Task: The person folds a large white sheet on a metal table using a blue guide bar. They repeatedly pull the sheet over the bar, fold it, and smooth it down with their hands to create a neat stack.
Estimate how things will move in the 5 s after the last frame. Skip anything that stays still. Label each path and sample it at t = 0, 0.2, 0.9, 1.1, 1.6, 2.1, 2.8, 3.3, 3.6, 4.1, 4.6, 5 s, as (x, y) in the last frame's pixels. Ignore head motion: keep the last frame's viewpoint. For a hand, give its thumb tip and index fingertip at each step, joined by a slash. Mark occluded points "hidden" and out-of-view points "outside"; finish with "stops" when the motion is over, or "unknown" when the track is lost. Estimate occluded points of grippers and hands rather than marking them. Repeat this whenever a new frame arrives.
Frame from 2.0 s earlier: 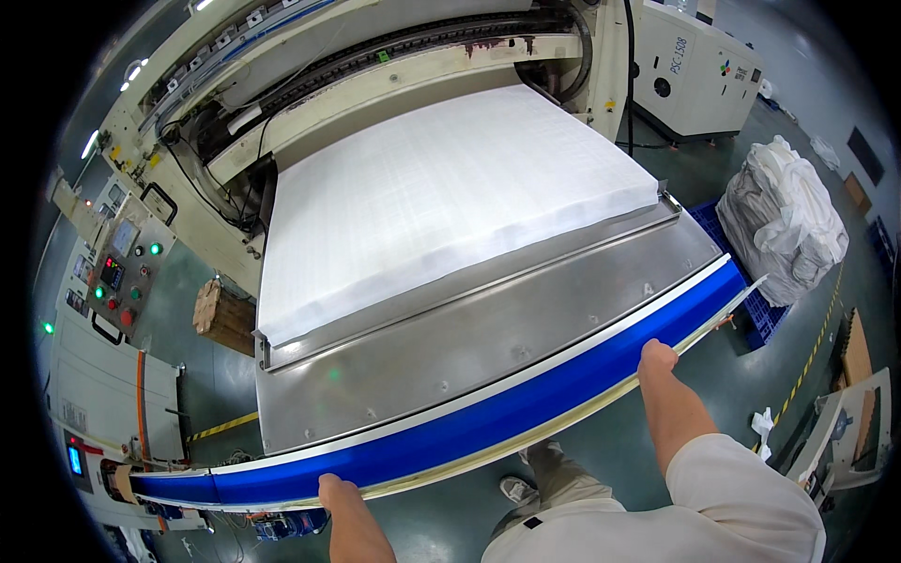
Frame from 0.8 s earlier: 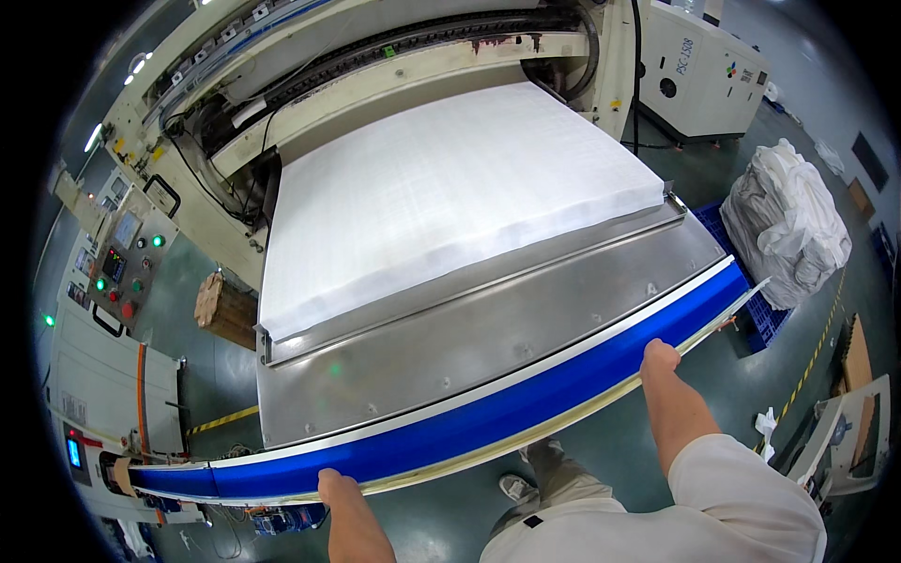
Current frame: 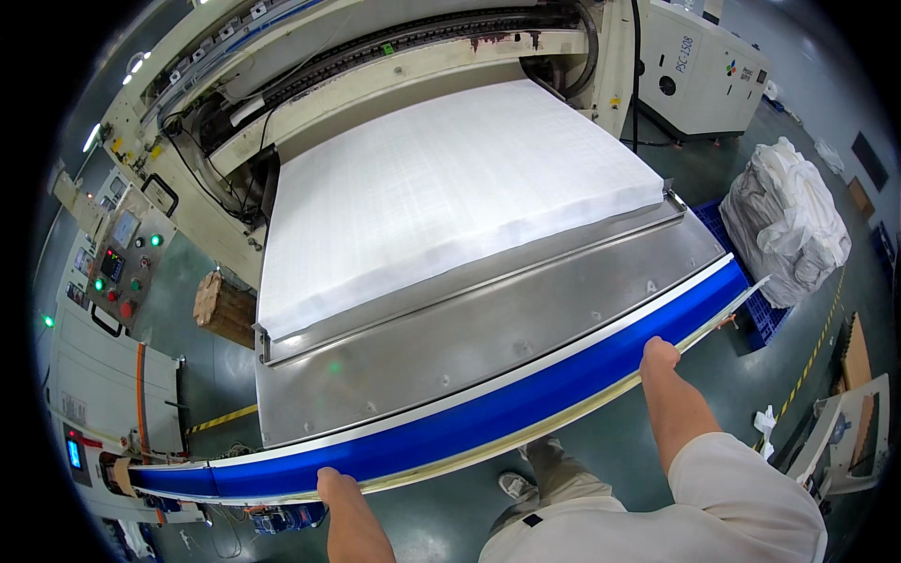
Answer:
left hand: (324, 473)/(334, 472) (323, 473)/(333, 472) (322, 474)/(333, 473) (323, 473)/(334, 472) (324, 474)/(334, 472) (325, 474)/(335, 476) (324, 474)/(337, 474) (324, 473)/(334, 473) (325, 474)/(335, 475) (332, 476)/(334, 479) (334, 480)/(341, 486) (333, 487)/(338, 491)

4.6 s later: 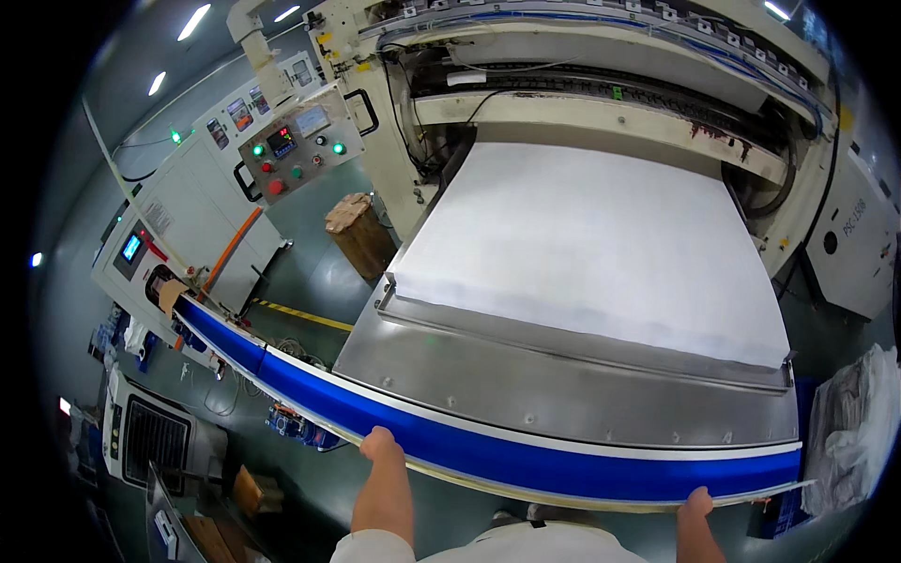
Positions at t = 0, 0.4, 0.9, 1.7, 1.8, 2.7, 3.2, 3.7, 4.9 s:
bundle of folded white sheets: hidden hidden hidden hidden hidden (511, 321) (531, 341) (559, 347) (596, 357)
left hand: (375, 432)/(375, 439) (370, 436)/(371, 442) (442, 409)/(441, 394) (444, 342)/(438, 328) (443, 342)/(438, 328) (414, 292)/(414, 278) (406, 306)/(408, 293) (396, 296)/(398, 291) (338, 278)/(346, 277)
right hand: (704, 486)/(694, 488) (689, 492)/(688, 512) (586, 416)/(593, 419) (432, 274)/(437, 275) (429, 273)/(433, 275) (431, 269)/(434, 271) (443, 286)/(451, 293) (679, 325)/(689, 347) (815, 365)/(812, 357)

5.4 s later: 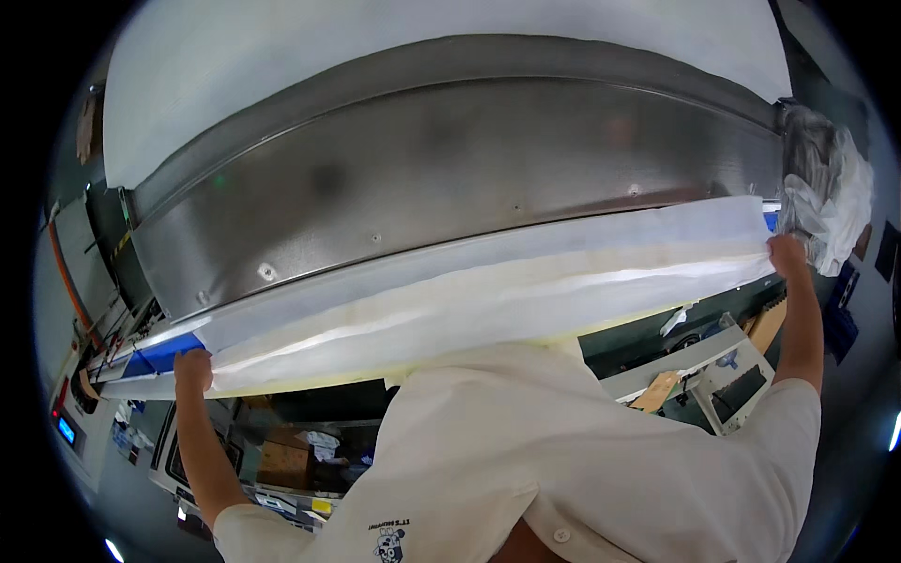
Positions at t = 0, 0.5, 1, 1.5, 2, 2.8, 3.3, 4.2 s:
bundle of folded white sheets: (486, 296) (450, 308) (461, 294) (100, 359) (100, 359) (100, 359) (100, 359) hidden
bundle of folded white sheets: hidden hidden hidden hidden hidden (206, 101) (225, 107) (501, 30)
left hand: (201, 365)/(206, 361) (189, 353)/(186, 350) (200, 314)/(196, 306) (201, 252)/(186, 240) (191, 187)/(178, 176) (138, 173)/(119, 167) (144, 182)/(133, 173) (129, 175)/(131, 177)
right hand: (773, 249)/(774, 250) (759, 263)/(763, 264) (715, 268)/(712, 251) (646, 200)/(652, 195) (176, 120)/(185, 108) (138, 124)/(145, 116) (137, 141)/(148, 132) (750, 67)/(754, 76)

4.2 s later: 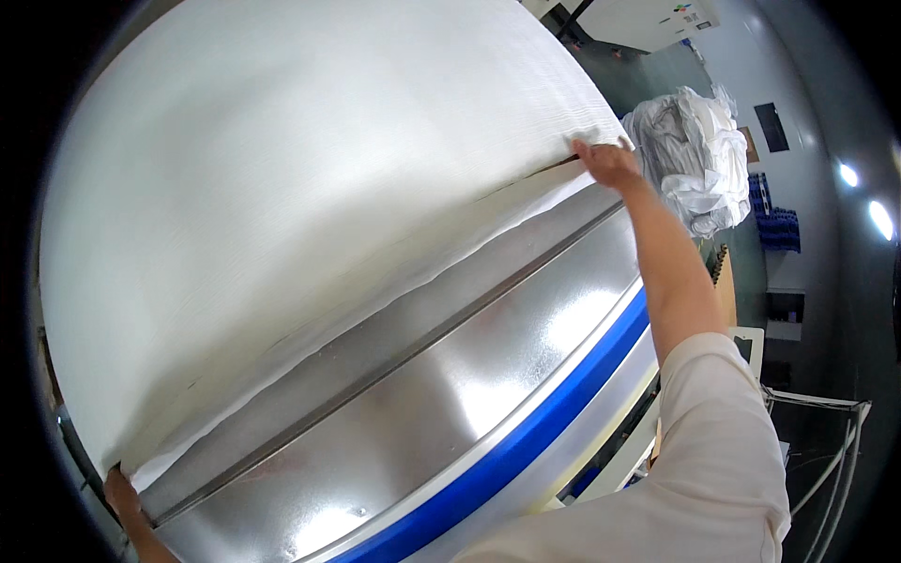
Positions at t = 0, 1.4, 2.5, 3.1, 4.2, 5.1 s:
bundle of folded white sheets: (359, 298) (464, 490) (441, 506) (435, 514) (433, 513) (398, 458)
left hand: (114, 465)/(116, 464) outside outside outside outside unknown
right hand: (584, 152)/(591, 153) (693, 290)/(692, 288) (676, 300)/(672, 294) (685, 293)/(681, 286) (685, 296)/(681, 288) (713, 231)/(706, 214)

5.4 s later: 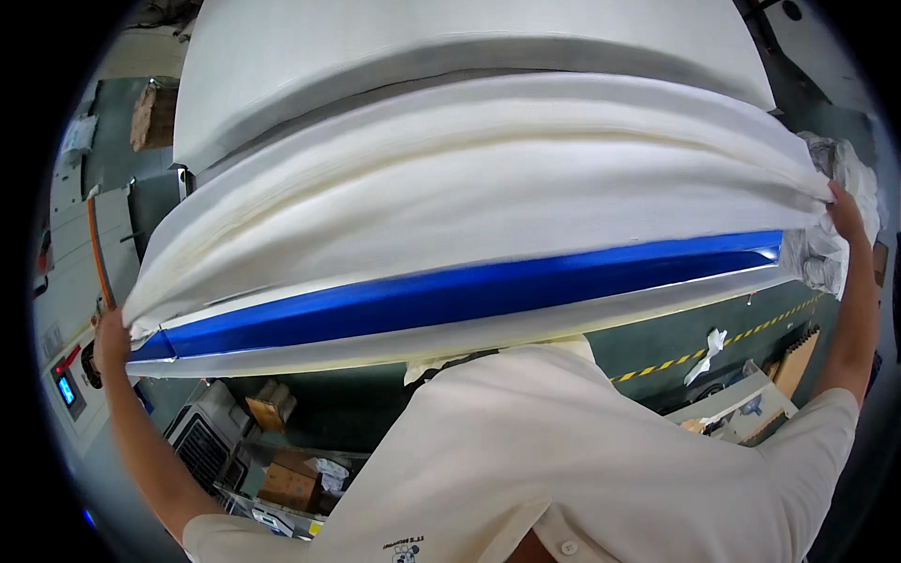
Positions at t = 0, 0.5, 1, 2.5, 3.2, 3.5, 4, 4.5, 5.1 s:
bundle of folded white sheets: (479, 162) (488, 301) (458, 297) (127, 284) (127, 284) (127, 284) (127, 284) hidden hidden
bundle of folded white sheets: hidden hidden hidden hidden hidden hidden (340, 101) (350, 110) (361, 107)
left hand: (120, 324)/(120, 313) (211, 354)/(212, 350) (225, 349)/(223, 349) (266, 262)/(261, 251) (261, 181)/(247, 170) (261, 183)/(247, 173) (209, 149)/(197, 135) (214, 159)/(200, 150) (216, 160)/(205, 149)
right hand: (830, 201)/(827, 181) (782, 275)/(779, 263) (781, 280)/(779, 273) (634, 247)/(642, 245) (220, 122)/(226, 117) (213, 120)/(217, 115) stops

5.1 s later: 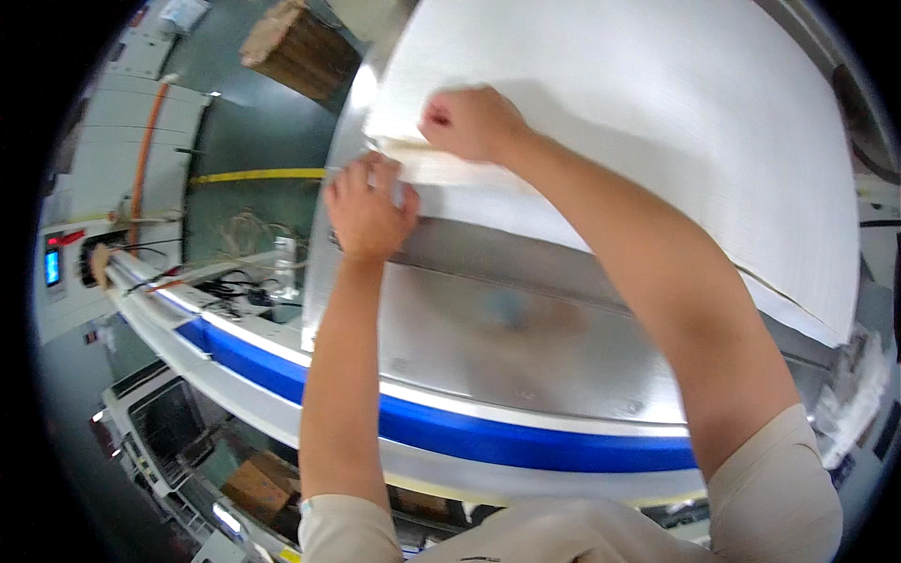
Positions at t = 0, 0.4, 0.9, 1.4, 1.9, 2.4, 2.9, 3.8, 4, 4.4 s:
bundle of folded white sheets: (570, 214) (568, 224) (686, 266) (683, 289) (714, 297) (626, 456) (593, 457) (478, 433) stops
left hand: (402, 188)/(395, 163) (377, 197)/(381, 169) (354, 152)/(345, 153) (308, 169)/(307, 165) (247, 205)/(264, 190) (300, 406)/(303, 399) (277, 392)/(270, 388) (410, 357)/(407, 344) (434, 321)/(430, 308) (443, 247)/(429, 225)
right hand: (430, 129)/(437, 127) (679, 232)/(679, 247) (819, 309)/(812, 322) (825, 336)/(824, 330) (853, 374)/(853, 364) (798, 449)/(796, 447) (785, 457)/(786, 455) (747, 429)/(746, 429) (744, 402)/(744, 402) (664, 298)/(667, 295)

